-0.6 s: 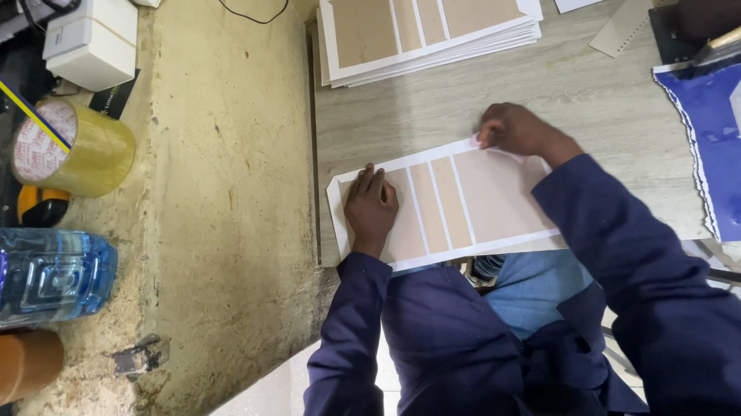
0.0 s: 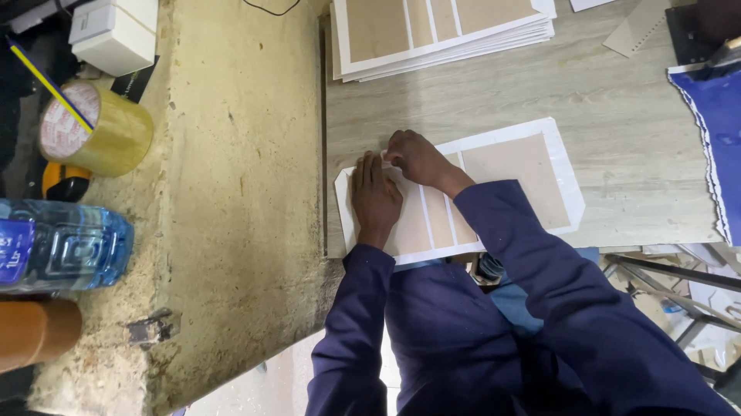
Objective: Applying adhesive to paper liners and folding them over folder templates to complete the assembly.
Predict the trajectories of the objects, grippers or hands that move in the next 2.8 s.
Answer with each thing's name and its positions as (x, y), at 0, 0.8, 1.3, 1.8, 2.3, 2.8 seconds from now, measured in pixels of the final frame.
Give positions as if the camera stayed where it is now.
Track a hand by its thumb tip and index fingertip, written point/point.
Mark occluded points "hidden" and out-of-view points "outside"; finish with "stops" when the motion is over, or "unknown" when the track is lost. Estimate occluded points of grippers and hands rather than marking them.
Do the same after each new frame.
white-edged cardboard folder cover: (456, 193) (456, 193) (456, 193) (456, 193) (456, 200) (437, 244)
small pink and white cloth: (388, 162) (476, 148) (358, 168) (549, 135) (556, 39) (556, 39)
left hand: (384, 178)/(379, 160) (389, 175)/(383, 167) (399, 182)/(397, 192) (400, 179)/(396, 200) (470, 278)/(465, 310) (374, 246)/(359, 241)
right hand: (387, 163)/(387, 165) (462, 140)/(458, 139) (365, 171)/(363, 169) (552, 116)/(538, 118) (511, 126)/(515, 106) (520, 239)/(540, 228)

